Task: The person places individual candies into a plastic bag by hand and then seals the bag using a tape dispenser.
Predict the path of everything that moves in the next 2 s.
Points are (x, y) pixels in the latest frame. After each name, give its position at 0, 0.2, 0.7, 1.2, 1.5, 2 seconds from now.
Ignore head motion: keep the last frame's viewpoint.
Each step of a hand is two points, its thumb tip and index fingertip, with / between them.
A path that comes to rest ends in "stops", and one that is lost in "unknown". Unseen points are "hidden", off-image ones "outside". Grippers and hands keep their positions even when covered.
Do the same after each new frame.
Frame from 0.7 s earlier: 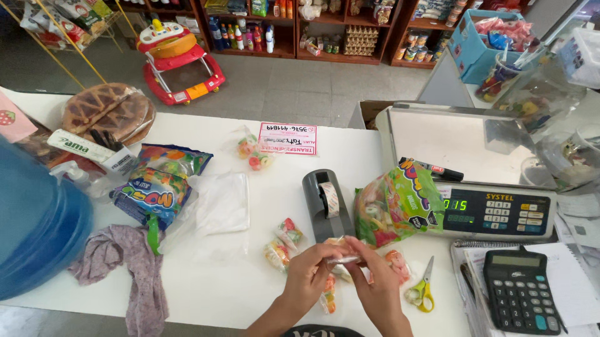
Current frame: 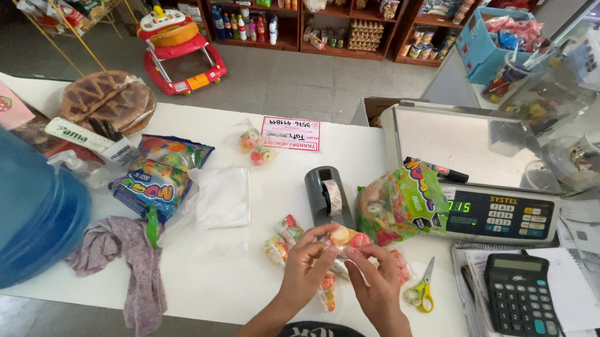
small clear plastic bag of candies: (345, 242) (348, 246) (349, 250) (351, 259) (347, 257) (339, 261)
left hand: (334, 247)/(327, 271) (343, 259)/(337, 253) (342, 264)/(349, 242) (344, 255)/(353, 260) (342, 260)/(325, 269) (337, 263)/(348, 244)
right hand: (351, 262)/(350, 250) (359, 258)/(355, 255) (364, 258)/(362, 257) (365, 264)/(362, 262) (356, 263)/(352, 264) (359, 263)/(358, 244)

